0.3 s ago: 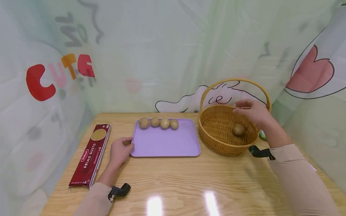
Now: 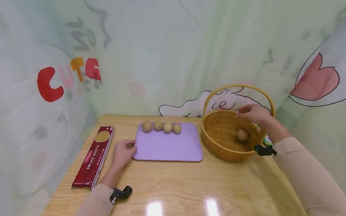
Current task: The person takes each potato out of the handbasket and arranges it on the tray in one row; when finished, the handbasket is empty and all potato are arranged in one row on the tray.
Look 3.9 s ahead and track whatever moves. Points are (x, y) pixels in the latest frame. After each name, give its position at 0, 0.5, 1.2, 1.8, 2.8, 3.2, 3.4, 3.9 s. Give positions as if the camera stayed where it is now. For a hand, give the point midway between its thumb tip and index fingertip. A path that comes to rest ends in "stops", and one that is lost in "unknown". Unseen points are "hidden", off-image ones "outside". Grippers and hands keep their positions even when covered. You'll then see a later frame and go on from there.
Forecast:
round brown potato: (242, 136) (242, 136) (238, 135) (234, 134) (215, 125) (198, 125) (192, 127) hidden
right hand: (243, 113) (243, 127) (245, 131) (240, 132) (222, 122) (207, 121) (200, 123) unknown

